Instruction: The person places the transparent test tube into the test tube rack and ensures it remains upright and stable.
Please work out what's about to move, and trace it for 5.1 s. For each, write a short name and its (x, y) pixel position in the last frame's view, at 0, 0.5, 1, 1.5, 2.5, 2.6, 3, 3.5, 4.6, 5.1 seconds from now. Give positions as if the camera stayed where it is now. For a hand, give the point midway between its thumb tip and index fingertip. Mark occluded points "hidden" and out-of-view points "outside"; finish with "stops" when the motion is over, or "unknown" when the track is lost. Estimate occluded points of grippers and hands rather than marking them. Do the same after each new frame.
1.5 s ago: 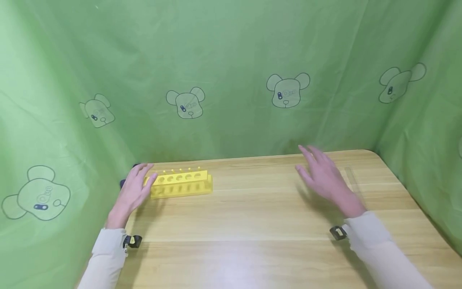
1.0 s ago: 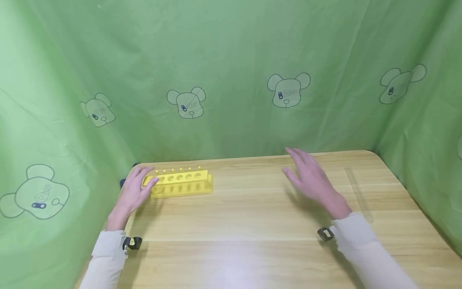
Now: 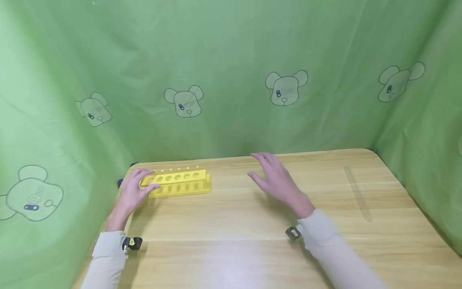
right hand: (261, 163) (244, 166) (230, 168) (218, 172) (204, 174) (203, 174) (201, 175) stops

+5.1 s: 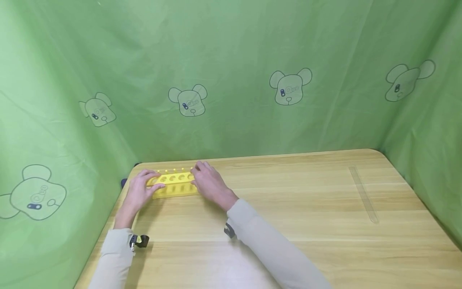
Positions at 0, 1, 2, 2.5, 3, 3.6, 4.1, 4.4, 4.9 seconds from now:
yellow test tube rack: (180, 183) (182, 182) (193, 181) (200, 180) (206, 179) (212, 179) (219, 178) (223, 178) (229, 177)
left hand: (175, 179) (183, 178) (194, 177) (201, 176) (207, 175) (213, 175) (220, 174) (223, 174) (229, 173)
right hand: (203, 176) (212, 175) (223, 173) (229, 173) (235, 172) (242, 172) (249, 172) (252, 171) (259, 171)

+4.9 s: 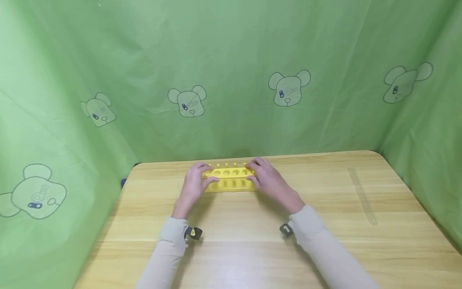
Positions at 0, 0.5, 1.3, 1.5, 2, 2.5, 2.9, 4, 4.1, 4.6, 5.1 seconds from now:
yellow test tube rack: (227, 177) (233, 177) (244, 176) (245, 176) (248, 176) stops
left hand: (228, 174) (233, 172) (242, 171) stops
right hand: (257, 171) (263, 170) (272, 169) (273, 169) (274, 169) (274, 169) (275, 169) (278, 168) (280, 168) (291, 166) (301, 164)

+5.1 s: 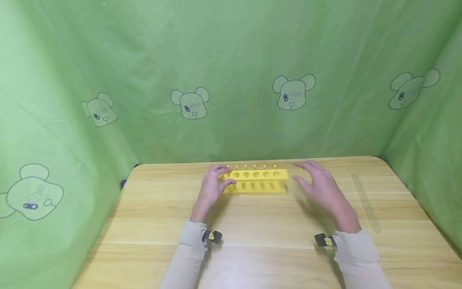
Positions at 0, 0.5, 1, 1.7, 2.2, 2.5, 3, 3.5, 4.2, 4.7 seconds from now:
right hand: (304, 169) (312, 168) (318, 169) (327, 168) (334, 168) (339, 169) (348, 170) (355, 173) (362, 177) (367, 180)

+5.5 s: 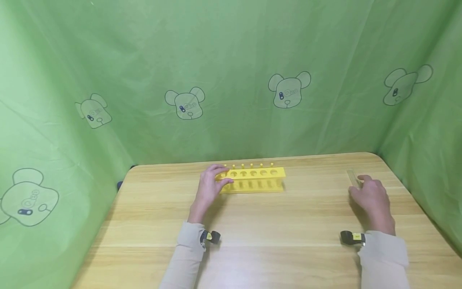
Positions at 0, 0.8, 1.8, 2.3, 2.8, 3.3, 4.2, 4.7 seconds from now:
transparent test tube: (361, 198) (361, 198) (364, 192) (370, 185) (370, 180) (369, 178) (369, 177) (369, 174)
right hand: (366, 181) (371, 184) (372, 178) (377, 172) (379, 167) (380, 165) (380, 163) (381, 161)

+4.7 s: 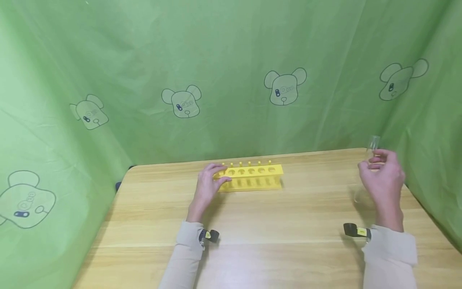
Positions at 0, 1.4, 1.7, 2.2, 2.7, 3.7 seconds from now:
transparent test tube: (366, 169) (359, 165) (359, 164) (355, 162) (352, 160) (345, 156)
right hand: (378, 156) (372, 152) (371, 150) (366, 148) (364, 147) (357, 143)

